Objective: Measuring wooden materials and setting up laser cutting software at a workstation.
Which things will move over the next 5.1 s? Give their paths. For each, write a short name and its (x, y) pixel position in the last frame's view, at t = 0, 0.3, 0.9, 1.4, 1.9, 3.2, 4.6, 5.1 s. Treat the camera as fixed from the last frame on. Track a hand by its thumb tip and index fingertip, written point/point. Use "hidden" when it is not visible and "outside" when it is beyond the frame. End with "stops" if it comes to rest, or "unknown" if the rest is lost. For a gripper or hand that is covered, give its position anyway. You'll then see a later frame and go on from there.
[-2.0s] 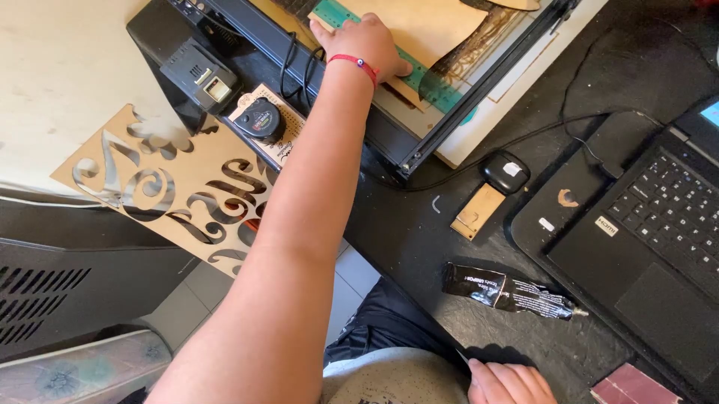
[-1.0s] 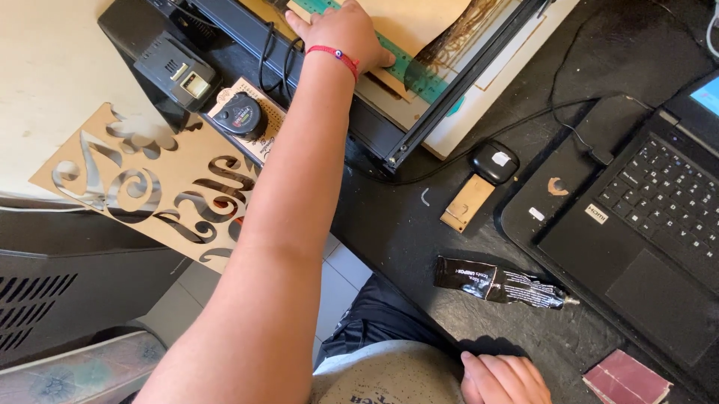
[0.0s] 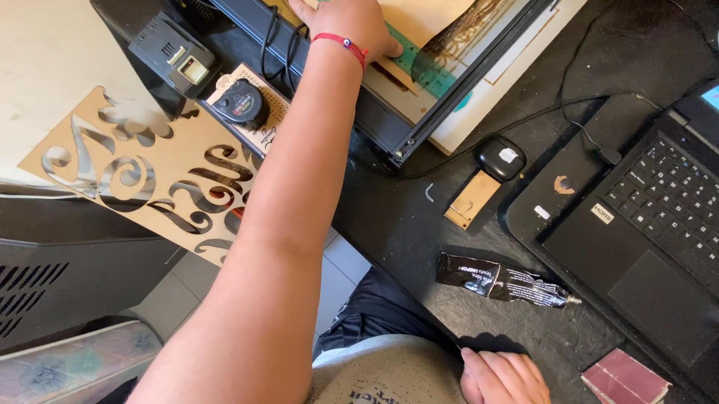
green plastic ruler: (393, 45) (399, 43) (433, 21) (442, 3) (447, 4) outside hidden hidden
left hand: (402, 45)/(371, 23) (402, 37)/(376, 12) (429, 7)/(400, 1) (435, 31)/outside (437, 37)/outside (438, 32)/outside unknown
right hand: (480, 359)/(464, 352) (476, 359)/(464, 352) (469, 356)/(461, 351) (470, 357)/(461, 351) (473, 351)/(462, 349) (478, 350)/(461, 349) outside outside

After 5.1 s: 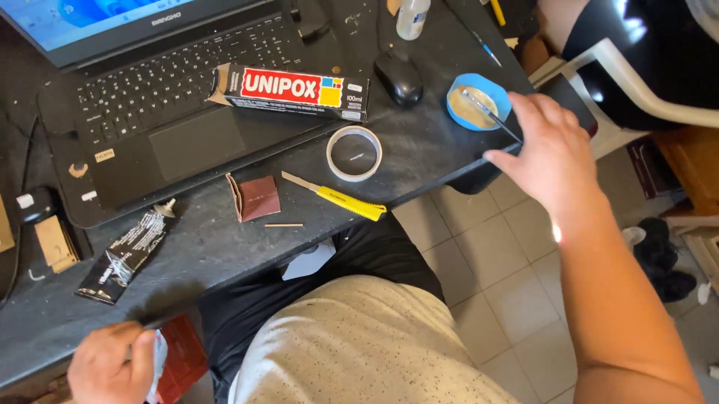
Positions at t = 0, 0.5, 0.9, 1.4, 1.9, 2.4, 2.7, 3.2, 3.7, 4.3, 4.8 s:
Unipox glue box: (292, 91) (292, 91) (292, 91) (292, 91) (295, 124) (189, 319) outside outside outside outside (84, 308)
black glue tube: (127, 254) (127, 254) (127, 254) (127, 254) (127, 254) (127, 254) (127, 254) (127, 254) (124, 270) (185, 272) (282, 216)
left hand: (141, 331)/(140, 338) (175, 333)/(175, 331) (178, 342)/(173, 341) (192, 338)/(186, 336) (217, 361)/(217, 348) (152, 329)/(94, 325) outside outside outside outside (130, 299)/(148, 279)
right hand: (489, 157)/(512, 93) (465, 132)/(473, 94) (461, 136)/(472, 87) (396, 138)/(394, 74) (322, 161)/(306, 101) (247, 348)/(223, 298) (276, 282)/(265, 246) (363, 210)/(352, 198) (118, 320)/(107, 266) (199, 303)/(197, 297) (273, 249)/(281, 221)

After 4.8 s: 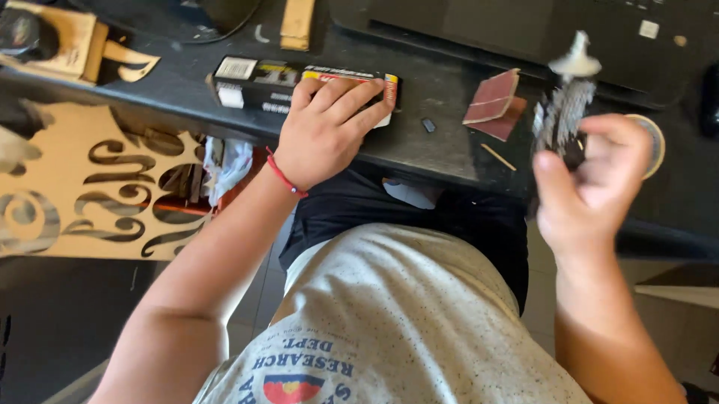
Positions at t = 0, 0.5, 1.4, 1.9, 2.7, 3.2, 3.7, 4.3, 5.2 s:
Unipox glue box: (301, 89) (311, 94) (311, 94) (311, 94) (311, 94) (311, 94) (311, 94) (422, 229) (446, 233)
black glue tube: (562, 123) (517, 227) (487, 249) (477, 273) (479, 237) (501, 272) (514, 267) (680, 219) (587, 106)
small black tube cap: (428, 125) (438, 160) (458, 228) hidden hidden hidden (484, 217) outside outside
left hand: (367, 108)/(392, 100) (450, 132)/(452, 131) (456, 224)/(455, 226) (454, 258)/(468, 258) (465, 214)/(440, 207) (472, 255)/(472, 250) (434, 213)/(463, 157) (425, 216)/(456, 132) (442, 202)/(469, 133)
right hand: (546, 153)/(582, 129) (532, 232)/(533, 208) (507, 257)/(504, 233) (486, 265)/(471, 247) (490, 233)/(486, 206) (499, 254)/(469, 249) (512, 256)/(489, 268) outside/(690, 202) (592, 110)/(648, 158)

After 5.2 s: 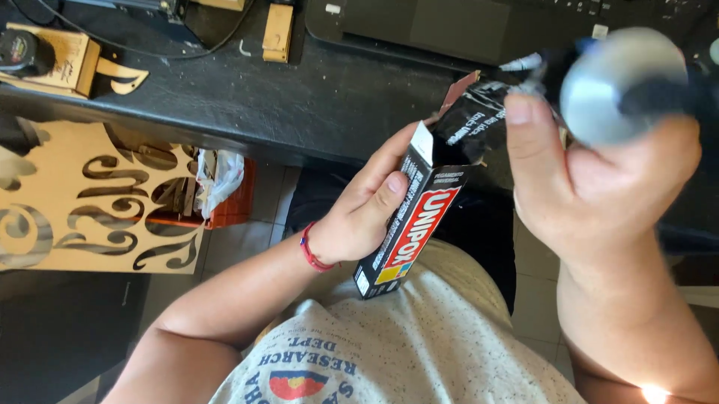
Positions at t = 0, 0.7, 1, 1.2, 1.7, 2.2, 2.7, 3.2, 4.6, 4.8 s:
Unipox glue box: (412, 219) (405, 226) (396, 228) (389, 228) (392, 227) (397, 229) (397, 228) (395, 227) (399, 235) (395, 240)
black glue tube: (528, 95) (446, 133) (422, 158) hidden hidden hidden hidden hidden hidden hidden
small black tube cap: (665, 101) (490, 92) hidden hidden hidden hidden hidden hidden hidden hidden
left hand: (399, 184)/(426, 123) (383, 187)/(413, 185) (373, 189)/(405, 185) (360, 189)/(415, 188) (349, 217)/(423, 218) (366, 208)/(430, 219) (367, 209)/(428, 228) (363, 208)/(425, 226) (369, 215)/(427, 240) (373, 223)/(399, 258)
right hand: (523, 93)/(574, 133) (453, 126)/(481, 63) (429, 134)/(413, 131) (408, 156)/(403, 165) (449, 149)/(426, 104) (422, 152)/(404, 121) (415, 166)/(403, 143) (453, 147)/(427, 126) (440, 174)/(424, 155) (427, 177)/(407, 169)

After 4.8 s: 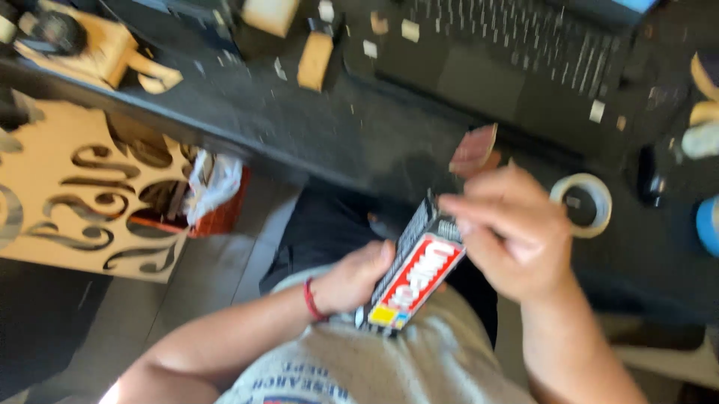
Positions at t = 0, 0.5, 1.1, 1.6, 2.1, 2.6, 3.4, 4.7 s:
Unipox glue box: (416, 269) (399, 192) outside outside outside stops
left hand: (392, 250)/(408, 288) (378, 261)/(375, 204) outside outside outside outside/(446, 19) outside outside
right hand: (463, 215)/(445, 205) (496, 192)/(504, 151) (659, 235)/(655, 222) (658, 178)/(687, 158) (648, 170)/(670, 144) (649, 171)/(669, 147) (644, 170)/(687, 143) (640, 165)/(673, 147)

